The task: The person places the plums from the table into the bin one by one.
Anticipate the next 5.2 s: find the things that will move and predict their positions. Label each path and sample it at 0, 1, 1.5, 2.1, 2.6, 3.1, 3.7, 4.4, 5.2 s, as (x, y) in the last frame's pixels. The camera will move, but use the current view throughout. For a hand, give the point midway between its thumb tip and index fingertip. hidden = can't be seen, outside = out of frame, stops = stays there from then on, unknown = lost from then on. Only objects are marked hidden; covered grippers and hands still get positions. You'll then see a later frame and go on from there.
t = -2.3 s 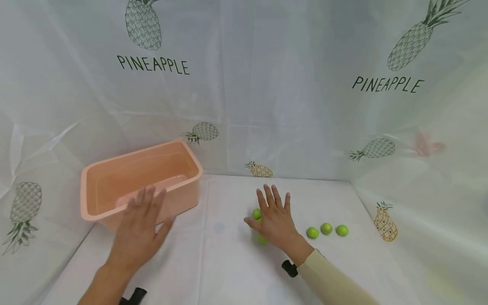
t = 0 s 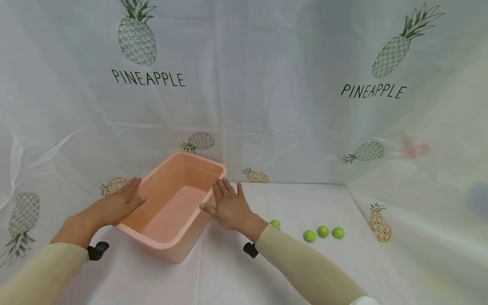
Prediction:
pink plastic bin: (171, 206) (200, 222) (200, 223) (206, 228) (208, 228) (207, 228) (210, 234) stops
green plum: (282, 237) (282, 237) (282, 237) (282, 237) (282, 237) (282, 237) (281, 236) (280, 211) (215, 205)
left hand: (140, 190) (169, 226) (177, 197) (182, 202) stops
right hand: (207, 194) (233, 195) (234, 197) (240, 200) (245, 200) (280, 215) (285, 239) (286, 216) (218, 209)

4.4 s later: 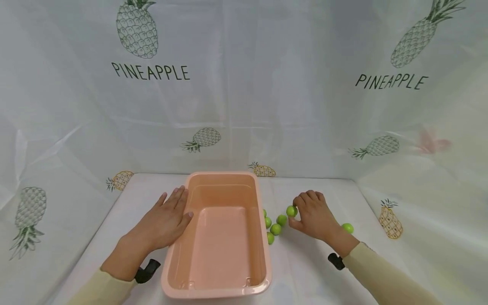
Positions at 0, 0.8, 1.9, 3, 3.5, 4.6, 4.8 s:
green plum: (291, 211) (225, 208) (213, 216) (196, 277) stops
green plum: (282, 220) (282, 220) (282, 220) (282, 220) (282, 220) (282, 219) (289, 209)
right hand: (296, 215) (227, 210) (216, 217) (243, 192) (285, 204) (290, 220) (296, 211)

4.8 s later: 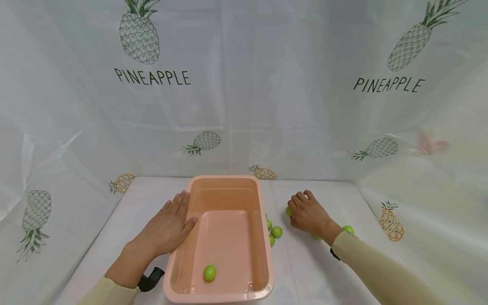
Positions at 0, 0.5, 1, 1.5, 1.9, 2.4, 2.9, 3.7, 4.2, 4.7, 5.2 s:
green plum: (289, 211) (293, 206) (287, 197) (264, 188) (235, 196) (222, 210) (221, 214) (202, 227) stops
right hand: (296, 213) (300, 208) (294, 201) (272, 190) (241, 196) (225, 213) (225, 216) (230, 203) (261, 190) (282, 208) (280, 231)

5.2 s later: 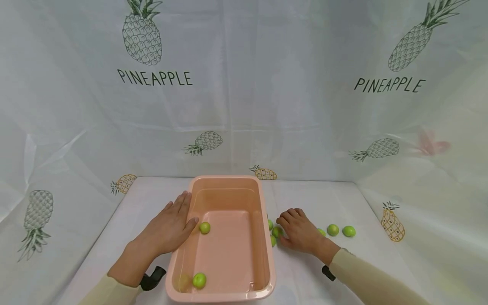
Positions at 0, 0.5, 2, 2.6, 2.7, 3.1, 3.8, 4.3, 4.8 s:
green plum: (278, 231) (277, 232) (282, 216) (269, 189) (264, 186) (240, 191) (225, 204) (226, 207) (226, 213)
right hand: (282, 231) (281, 235) (287, 218) (273, 192) (268, 189) (244, 195) (229, 207) stops

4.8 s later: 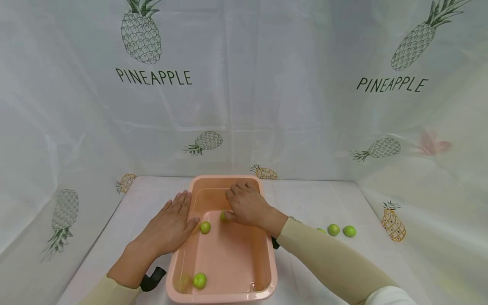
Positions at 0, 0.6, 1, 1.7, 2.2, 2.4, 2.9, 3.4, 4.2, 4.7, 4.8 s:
green plum: (274, 241) (274, 241) (274, 241) (277, 244) (278, 237) (285, 224) (285, 212) (280, 203) (274, 190) (252, 185) (245, 189)
right hand: (231, 210) (236, 200) (267, 194) (276, 244) (280, 239) (289, 227) (291, 214) (286, 207) (280, 192) (256, 188) (249, 191)

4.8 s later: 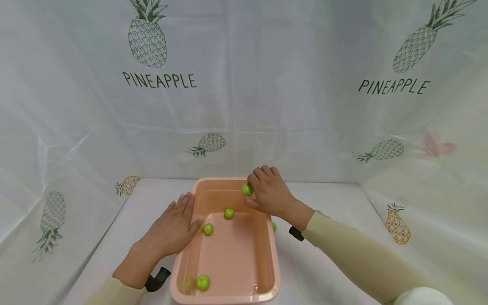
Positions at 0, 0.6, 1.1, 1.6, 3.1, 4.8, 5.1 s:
green plum: (247, 189) (227, 208) (226, 213) (228, 225) stops
green plum: (274, 227) hidden hidden hidden (275, 227) (294, 216) (299, 213)
right hand: (251, 192) (230, 210) (230, 215) (230, 214) (274, 227) (301, 220) (306, 217)

